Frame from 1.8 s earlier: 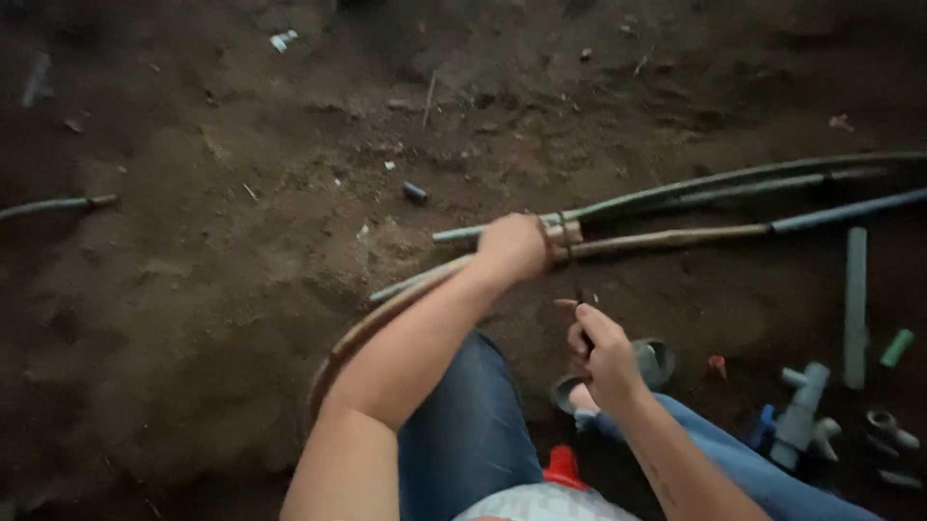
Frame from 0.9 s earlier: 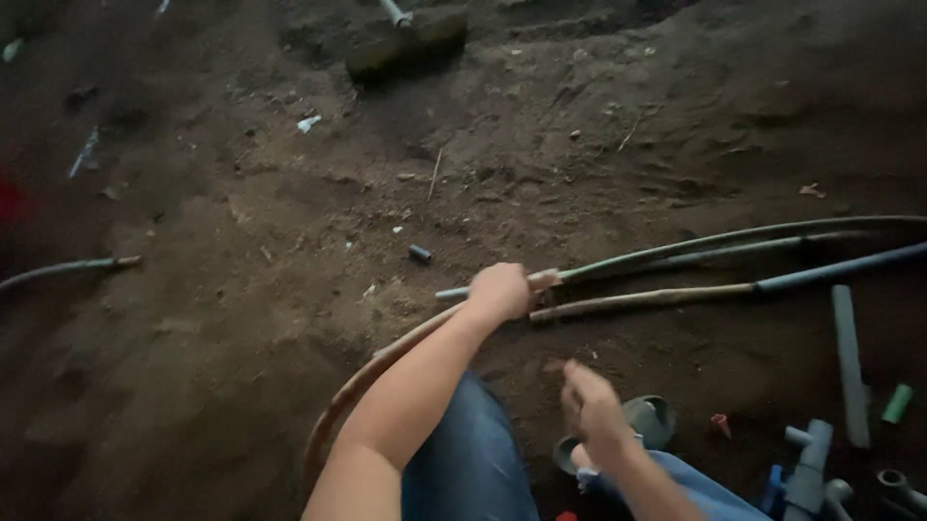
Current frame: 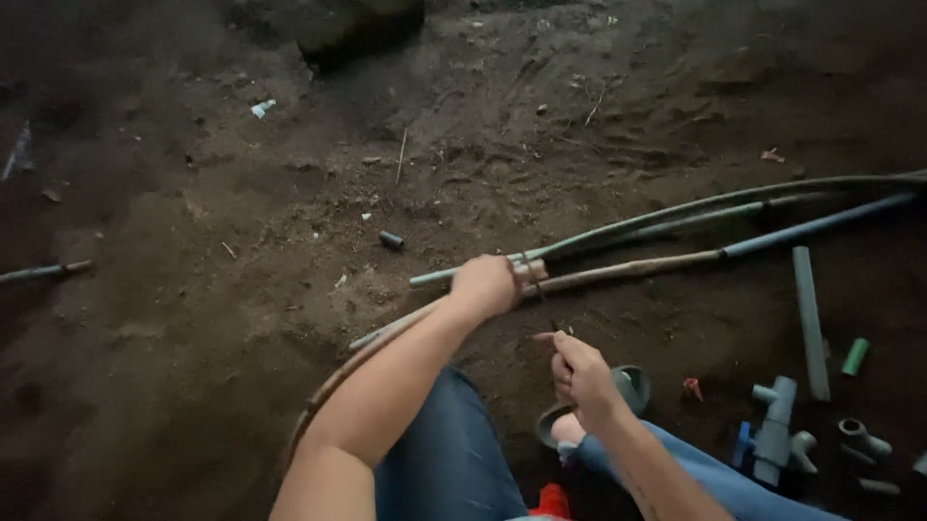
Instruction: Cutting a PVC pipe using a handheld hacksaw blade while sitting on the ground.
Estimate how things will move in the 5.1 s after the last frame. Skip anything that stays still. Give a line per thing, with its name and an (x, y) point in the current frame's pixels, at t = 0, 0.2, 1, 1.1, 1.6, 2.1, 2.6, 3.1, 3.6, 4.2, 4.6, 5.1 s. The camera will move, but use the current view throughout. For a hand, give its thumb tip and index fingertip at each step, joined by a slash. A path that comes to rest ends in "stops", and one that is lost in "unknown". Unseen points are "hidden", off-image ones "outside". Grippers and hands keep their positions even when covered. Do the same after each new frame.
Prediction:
hacksaw blade with black grip: (533, 279) (529, 302) (523, 297) (530, 295) (534, 279) (539, 287) (533, 292) (540, 269) (537, 278) (548, 272) (545, 273) (540, 286)
left hand: (514, 286)/(500, 290) (508, 284)/(489, 290) (501, 279)/(482, 285) (512, 278)/(488, 286) (512, 289)/(499, 291) (517, 287)/(503, 289) (508, 282)/(493, 283) (520, 290)/(509, 294) (513, 282)/(501, 283) (520, 287)/(541, 274) (530, 290)/(514, 293) (511, 275)/(503, 273)
right hand: (565, 337)/(539, 341) (553, 364)/(529, 367) (550, 362)/(523, 363) (557, 354)/(530, 354) (564, 338)/(535, 341) (564, 340)/(534, 346) (562, 358)/(534, 362) (568, 329)/(543, 332) (566, 341)/(540, 342) (577, 334)/(551, 335) (577, 338)/(550, 337) (567, 348)/(541, 352)

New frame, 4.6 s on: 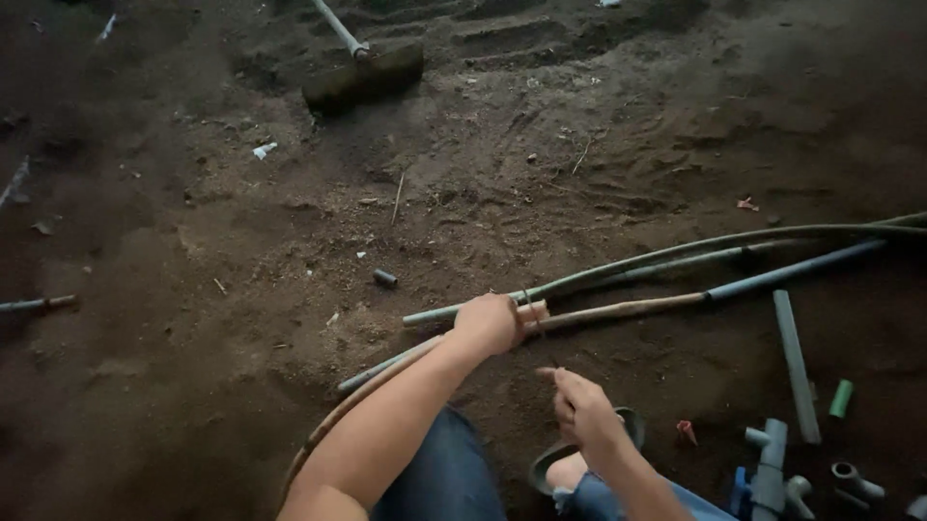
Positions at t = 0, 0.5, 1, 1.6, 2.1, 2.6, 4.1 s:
hacksaw blade with black grip: (533, 311) (528, 324) (522, 329) (509, 336) (518, 334) (515, 343) (502, 326)
long curved tan PVC pipe: (368, 386) (365, 374) (358, 369) (363, 366) (359, 367) (352, 370) (345, 385)
left hand: (518, 328)/(503, 331) (500, 313)/(492, 311) (490, 314)/(483, 318) (490, 308)/(481, 314) (488, 313)/(476, 306) (471, 306)/(466, 308) (469, 316)/(461, 319)
right hand: (564, 375)/(538, 374) (555, 385)/(530, 390) (545, 382)/(549, 426) (544, 410)/(530, 425) (550, 428)/(547, 393) (568, 438)/(559, 397) (549, 422)/(525, 365)

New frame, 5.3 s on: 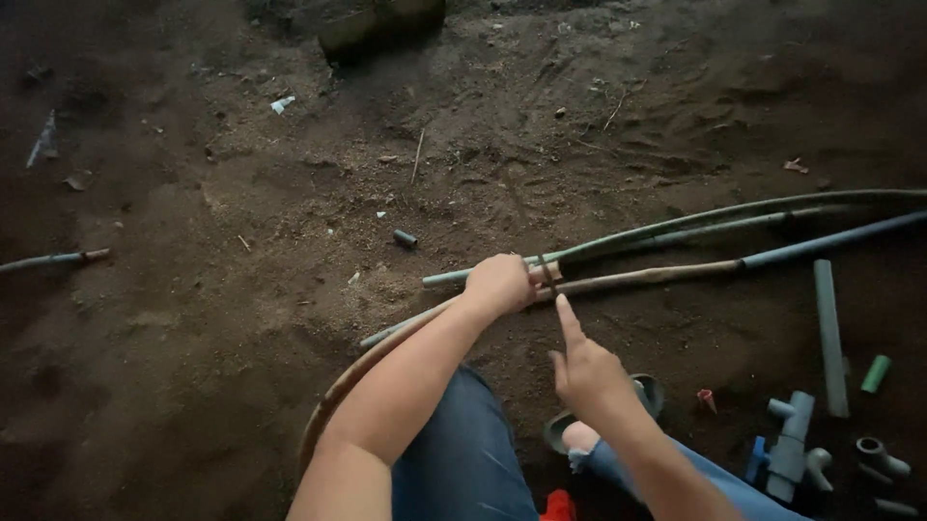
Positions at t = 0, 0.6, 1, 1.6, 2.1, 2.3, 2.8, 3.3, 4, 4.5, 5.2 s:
left hand: (530, 289)/(514, 290) (513, 280)/(495, 283) (509, 285)/(496, 286) (510, 285)/(496, 287) (502, 284)/(489, 285) (528, 293)/(517, 293) (517, 284)/(502, 282) (521, 284)/(508, 284) (523, 287)/(512, 285) (525, 286)/(506, 290) (527, 284)/(512, 285)
right hand: (557, 361)/(565, 299) (557, 380)/(562, 318) (548, 365)/(555, 303) (547, 374)/(553, 309) (548, 390)/(556, 324) (555, 357)/(568, 292) (549, 374)/(562, 305) (558, 392)/(570, 322) (557, 386)/(571, 313) (555, 393)/(571, 321) (552, 385)/(575, 315)

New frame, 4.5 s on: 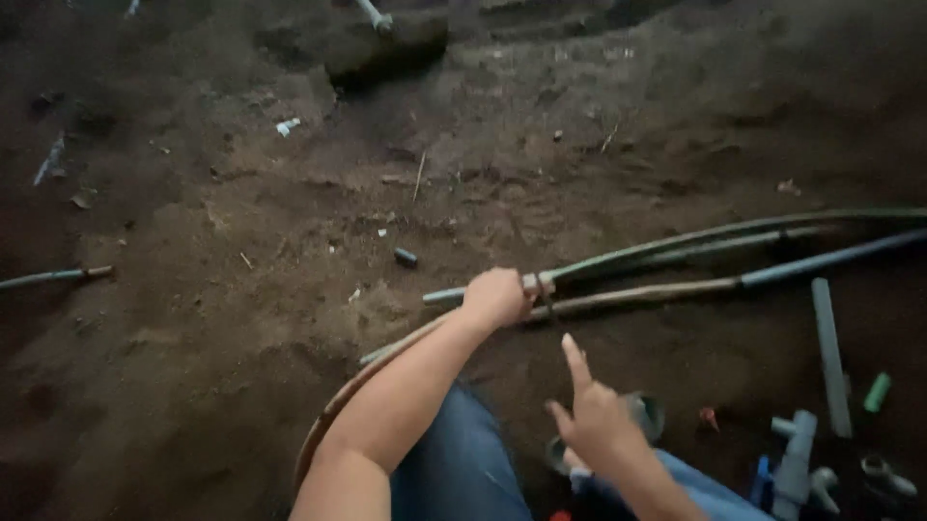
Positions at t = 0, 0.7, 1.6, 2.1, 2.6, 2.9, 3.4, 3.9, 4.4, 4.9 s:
hacksaw blade with black grip: (550, 308) (554, 302) (546, 306) (546, 298) (557, 285) (544, 302) (558, 294) (555, 288) (547, 292) (542, 297)
long curved tan PVC pipe: (377, 365) (382, 358) (377, 357) (369, 358) (388, 356) (376, 356) (390, 358) (396, 361) (383, 346) (381, 349)
left hand: (526, 302)/(507, 307) (528, 300)/(514, 301) (526, 292)/(506, 300) (515, 287)/(502, 291) (544, 302)/(524, 305) (517, 296)/(506, 298) (541, 302)/(525, 307) (535, 313)/(525, 315) (523, 293)/(509, 294) (512, 290)/(503, 291)
right hand: (557, 410)/(572, 337) (555, 401)/(576, 331) (554, 412)/(570, 340) (550, 398)/(573, 329) (559, 377)/(579, 308) (551, 405)/(567, 335) (554, 385)/(576, 316) (557, 380)/(577, 308) (555, 397)/(572, 326) (553, 403)/(564, 329)

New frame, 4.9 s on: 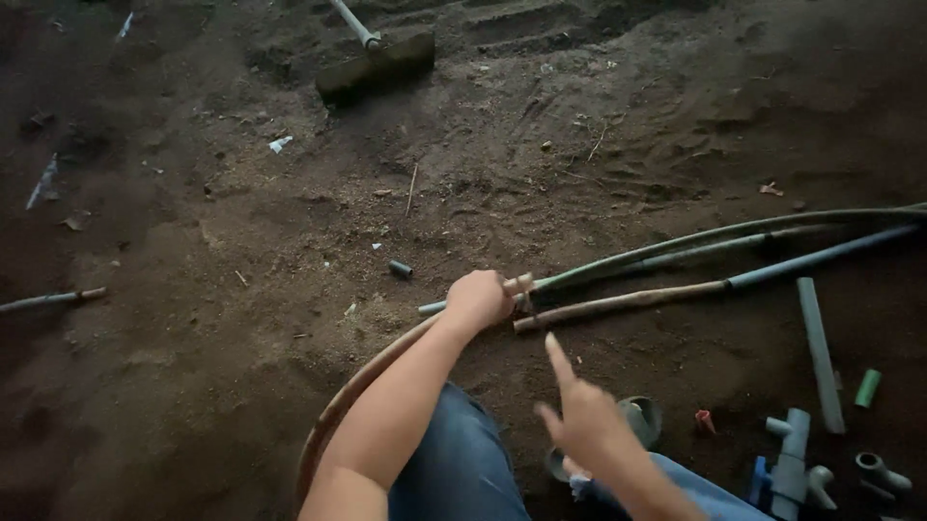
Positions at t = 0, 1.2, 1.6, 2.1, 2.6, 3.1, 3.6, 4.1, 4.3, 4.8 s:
long curved tan PVC pipe: (374, 365) (381, 365) (379, 368) (369, 369) (364, 370) (368, 367) (361, 368) (363, 377) stops
right hand: (545, 412)/(554, 337) (578, 422)/(576, 364) (564, 390)/(563, 333) (566, 415)/(560, 354) (564, 421)/(560, 357) (582, 410)/(579, 357) (564, 420)/(558, 362) (558, 402)/(540, 346) (554, 412)/(546, 349) (562, 410)/(557, 351)

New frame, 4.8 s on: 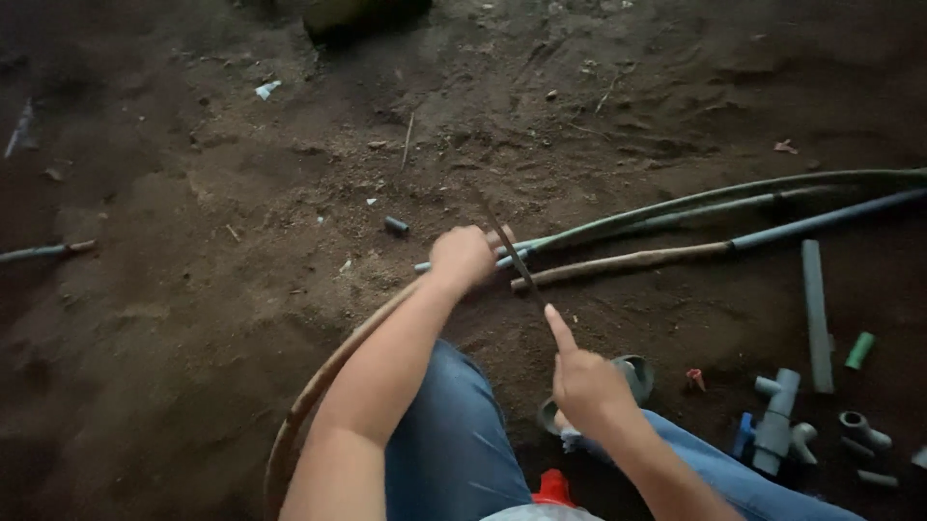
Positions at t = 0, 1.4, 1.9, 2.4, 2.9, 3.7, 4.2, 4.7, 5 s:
hacksaw blade with black grip: (520, 265) (545, 246) (583, 242) (561, 271) (554, 270) (547, 273) (542, 272) (539, 276) (533, 272)
long curved tan PVC pipe: (356, 334) (399, 317) (377, 319) (374, 327) stops
left hand: (491, 254)/(475, 257) (528, 267)/(509, 268) (499, 253)/(491, 255) (498, 259)/(497, 256) (502, 258)/(500, 255) (501, 256)/(501, 256) (508, 260)/(500, 256) stops
right hand: (561, 367)/(558, 308) (559, 318)/(562, 265) (606, 384)/(627, 328) (595, 397)/(605, 342) (590, 391)/(598, 335) (590, 390)/(591, 339) (584, 391)/(583, 337) (571, 401)/(578, 344) (567, 398)/(559, 334)

